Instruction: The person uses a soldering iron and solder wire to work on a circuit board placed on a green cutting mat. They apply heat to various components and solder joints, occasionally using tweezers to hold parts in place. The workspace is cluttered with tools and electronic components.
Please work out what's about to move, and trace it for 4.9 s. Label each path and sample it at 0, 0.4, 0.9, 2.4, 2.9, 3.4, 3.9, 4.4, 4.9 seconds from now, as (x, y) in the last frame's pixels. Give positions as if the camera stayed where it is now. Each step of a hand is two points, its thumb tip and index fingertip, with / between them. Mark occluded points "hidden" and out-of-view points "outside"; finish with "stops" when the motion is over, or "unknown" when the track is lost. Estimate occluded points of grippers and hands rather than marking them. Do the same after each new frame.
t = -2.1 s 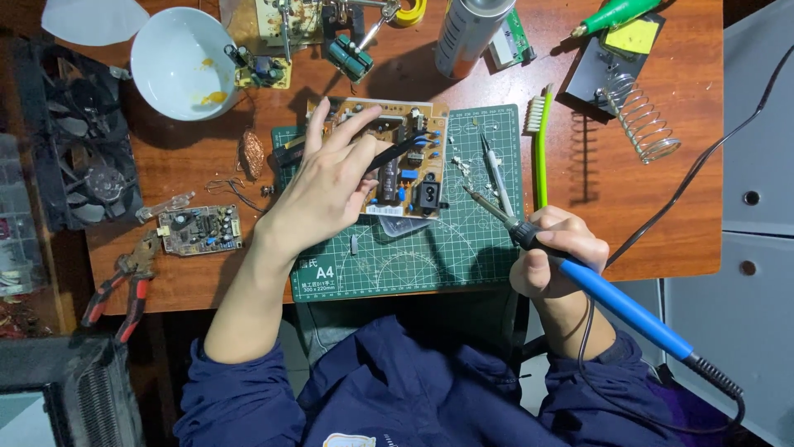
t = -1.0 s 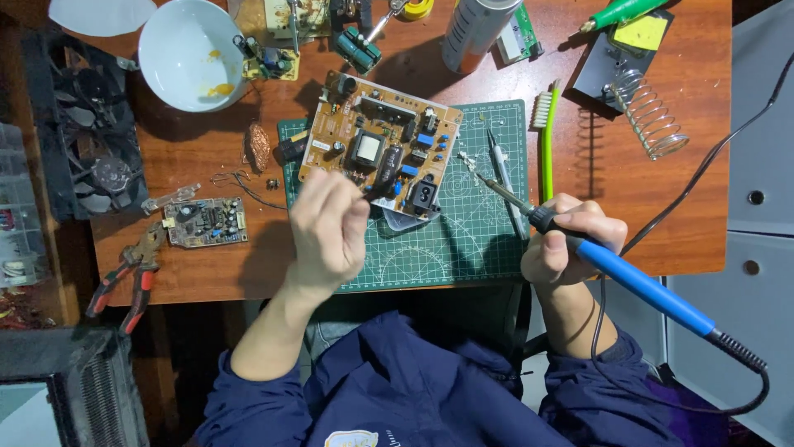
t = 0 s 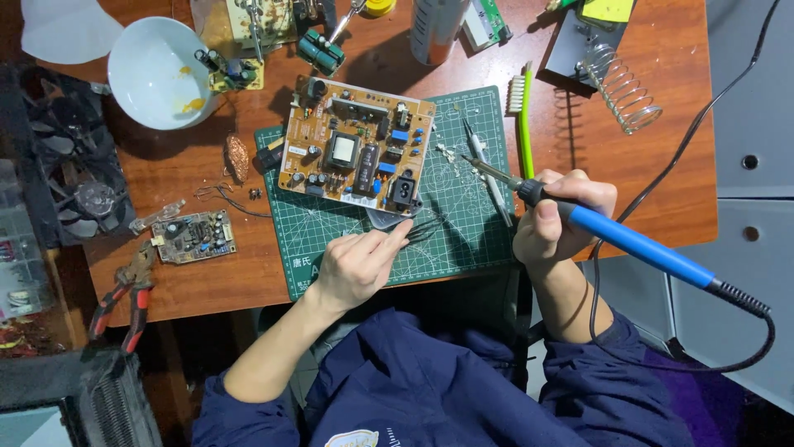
blue soldering iron: (600, 226) (603, 228) (603, 227) (559, 255) (531, 255) (529, 255) (526, 258) stops
black tweezers: (404, 237) (404, 239) (402, 235) (343, 212) (345, 221) stops
left hand: (399, 243)/(412, 224) (398, 240)/(409, 226) (391, 239)/(407, 225) (331, 220)/(342, 210) (333, 225)/(343, 214) stops
right hand: (545, 198)/(552, 193) (551, 198)/(557, 190) (552, 201)/(560, 193) (495, 232)/(507, 215) (468, 234)/(475, 219) (465, 235)/(471, 219) (462, 238)/(467, 222) (462, 237)/(467, 222) (456, 235)/(460, 222)

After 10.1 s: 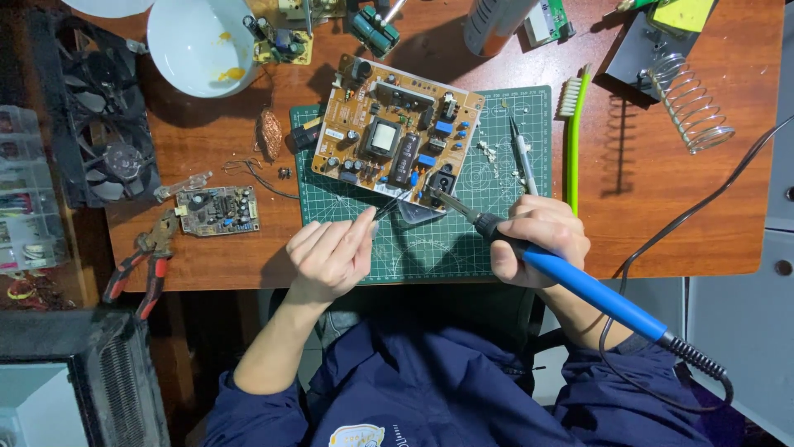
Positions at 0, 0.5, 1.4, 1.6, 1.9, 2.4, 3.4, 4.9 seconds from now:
blue soldering iron: (562, 272) (561, 272) (560, 272) (561, 272) (560, 272) (558, 265) (541, 245) (534, 245)
right hand: (494, 242)/(501, 228) (496, 241)/(500, 228) (495, 241)/(500, 229) (495, 241)/(500, 228) (494, 241)/(498, 228) (486, 234)/(491, 221) (457, 212)/(461, 208) (453, 211)/(459, 206)

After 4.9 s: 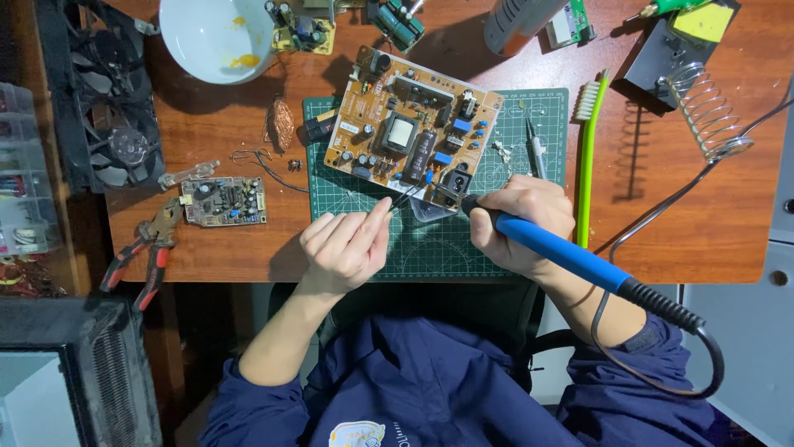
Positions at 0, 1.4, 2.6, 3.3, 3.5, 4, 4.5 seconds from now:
blue soldering iron: (553, 247) (555, 247) (557, 249) (564, 248) (566, 250) (626, 211) (598, 246)
right hand: (473, 210)/(477, 205) (477, 211)/(481, 206) (480, 211)/(488, 209) (484, 209)/(492, 208) (488, 213)/(496, 213) (552, 204)/(567, 178) (505, 217)/(516, 200)

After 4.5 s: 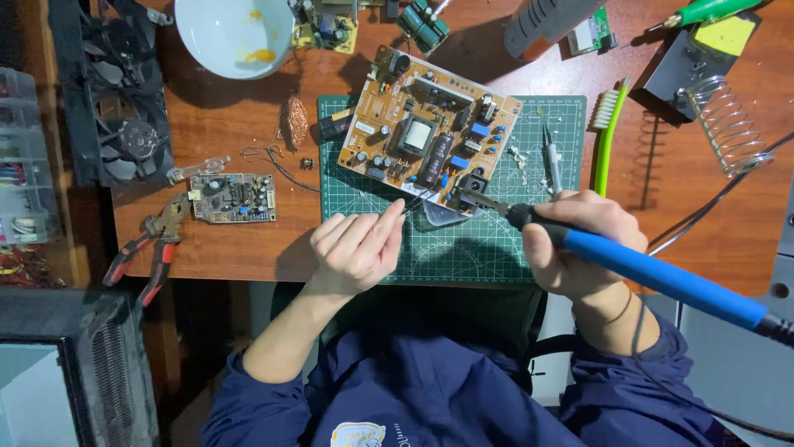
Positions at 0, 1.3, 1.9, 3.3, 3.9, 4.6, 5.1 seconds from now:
blue soldering iron: (620, 258) (580, 253) (588, 257) (581, 253) (584, 253) (582, 253) (575, 257)
left hand: (397, 215)/(403, 203) (396, 216)/(404, 204) (395, 215)/(403, 203) (396, 216)/(402, 203) (396, 216)/(403, 205) (395, 219)/(401, 206) (383, 227)/(391, 212)
right hand: (524, 225)/(535, 208) (489, 212)/(497, 201) (493, 219)/(501, 208) (489, 211)/(497, 201) (491, 211)/(501, 204) (495, 212)/(501, 204) (491, 217)/(498, 212)

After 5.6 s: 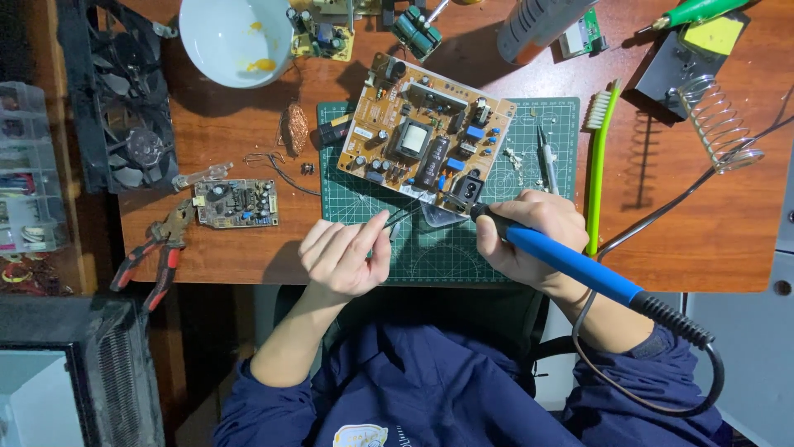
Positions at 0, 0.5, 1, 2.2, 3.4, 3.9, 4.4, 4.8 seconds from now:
blue soldering iron: (561, 257) (574, 254) (568, 251) (588, 261) (582, 270) (604, 267) (581, 252) (574, 248)
right hand: (480, 217)/(489, 211) (489, 215)/(499, 208) (484, 211)/(494, 204) (496, 217)/(503, 212) (490, 230)/(491, 225) (512, 223)/(515, 218) (498, 211)/(500, 206) (492, 211)/(496, 207)

